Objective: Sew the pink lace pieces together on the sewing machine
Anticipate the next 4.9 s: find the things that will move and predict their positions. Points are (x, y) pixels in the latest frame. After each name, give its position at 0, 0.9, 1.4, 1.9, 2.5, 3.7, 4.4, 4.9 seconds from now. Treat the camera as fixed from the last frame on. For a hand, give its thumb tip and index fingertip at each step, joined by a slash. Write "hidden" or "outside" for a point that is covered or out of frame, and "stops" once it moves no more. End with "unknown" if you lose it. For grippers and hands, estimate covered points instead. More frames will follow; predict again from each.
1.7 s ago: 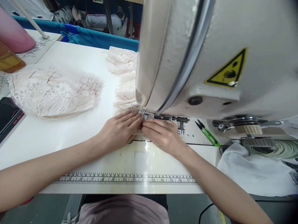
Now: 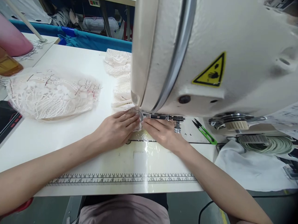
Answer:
pink lace piece: (133, 116) (132, 114) (131, 113) (130, 110) (129, 110) (129, 112) (129, 109) (128, 108)
left hand: (134, 128)/(141, 122) (136, 128)/(142, 125) (138, 129)/(144, 122) (139, 129)/(143, 121) (140, 129)/(143, 121) (140, 130)/(144, 120) (140, 128)/(142, 118) (138, 126)/(141, 115)
right hand: (151, 127)/(141, 125) (152, 128)/(142, 126) (152, 130)/(142, 129) (152, 128)/(143, 127) (154, 126)/(145, 124) (154, 123)/(147, 122) (154, 125)/(144, 120) (155, 123)/(147, 118)

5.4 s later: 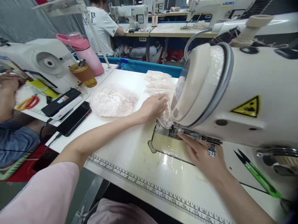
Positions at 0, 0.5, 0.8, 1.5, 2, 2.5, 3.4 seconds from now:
pink lace piece: (113, 101) (116, 102) (161, 160) (159, 148) (160, 142) (160, 142) (163, 137)
left hand: (160, 103)/(164, 100) (121, 105)/(121, 114) (167, 174)/(172, 166) (166, 143)/(175, 136) (168, 141)/(174, 134) (168, 140)/(175, 133) (155, 142)/(160, 139)
right hand: (187, 143)/(177, 133) (187, 141)/(175, 135) (187, 142)/(177, 134) (185, 144)/(175, 141) (181, 145)/(172, 138) (180, 144)/(172, 137) (178, 145)/(171, 144)

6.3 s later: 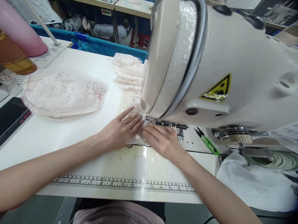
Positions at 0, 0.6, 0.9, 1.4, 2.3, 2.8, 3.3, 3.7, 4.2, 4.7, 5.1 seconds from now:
left hand: (133, 131)/(143, 124) (137, 133)/(143, 124) (137, 133)/(143, 124) (138, 132)/(144, 124) (135, 131)/(140, 129) (139, 138)/(134, 139) (139, 141)/(140, 139) (138, 140)/(146, 127) (138, 140)/(147, 127) (137, 138)/(147, 125) (137, 138)/(146, 125)
right hand: (149, 132)/(145, 133) (154, 133)/(148, 133) (156, 132)/(148, 131) (155, 132)/(146, 127) (152, 131)/(146, 131) (147, 141)/(144, 143) (146, 144)/(142, 145) (145, 142)/(143, 144) (147, 141)/(144, 143) (149, 140)/(144, 141) (151, 137)/(146, 139)

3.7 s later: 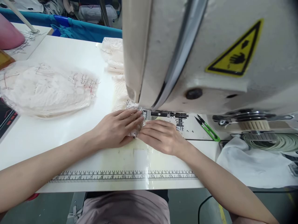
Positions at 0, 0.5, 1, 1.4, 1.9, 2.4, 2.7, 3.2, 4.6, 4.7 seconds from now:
pink lace piece: (134, 116) (134, 116) (133, 115) (133, 115) (132, 112) (129, 110) (129, 108) (127, 105) (126, 101) (125, 101)
left hand: (136, 133)/(143, 119) (136, 133)/(144, 119) (134, 131)/(144, 117) (135, 131)/(144, 117) (137, 130)/(146, 122) (135, 125)/(138, 122) (135, 123)/(139, 119) (136, 125)/(142, 117) (135, 121)/(140, 111) (136, 121)/(142, 114)
right hand: (143, 135)/(141, 136) (144, 133)/(142, 135) (147, 132)/(142, 133) (149, 129)/(144, 131) (152, 126)/(145, 126) (146, 131)/(142, 127) (145, 131)/(143, 125) (147, 129)/(144, 121) (148, 124)/(146, 117) (147, 124)/(146, 118)

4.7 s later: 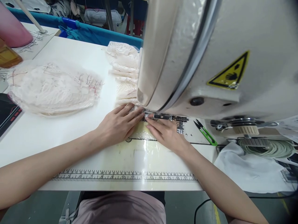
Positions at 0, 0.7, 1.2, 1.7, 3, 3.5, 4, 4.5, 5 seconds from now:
pink lace piece: (55, 88) (55, 88) (55, 88) (58, 89) hidden (34, 98) (99, 131) (131, 147) (138, 138)
left hand: (137, 123)/(143, 116) (138, 123)/(143, 115) (137, 123)/(142, 114) (77, 88)/(76, 87) unknown

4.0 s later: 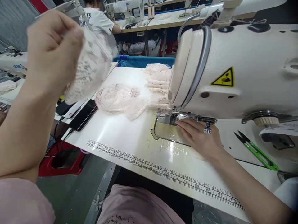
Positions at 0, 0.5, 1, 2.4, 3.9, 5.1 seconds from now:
pink lace piece: (140, 122) (160, 142) (166, 136) (166, 132) (169, 126) (168, 120)
right hand: (182, 126)/(176, 122) (188, 123)/(182, 119) (182, 127)/(175, 122) (180, 127)/(175, 120) (178, 135)/(176, 136) (179, 134)/(174, 134)

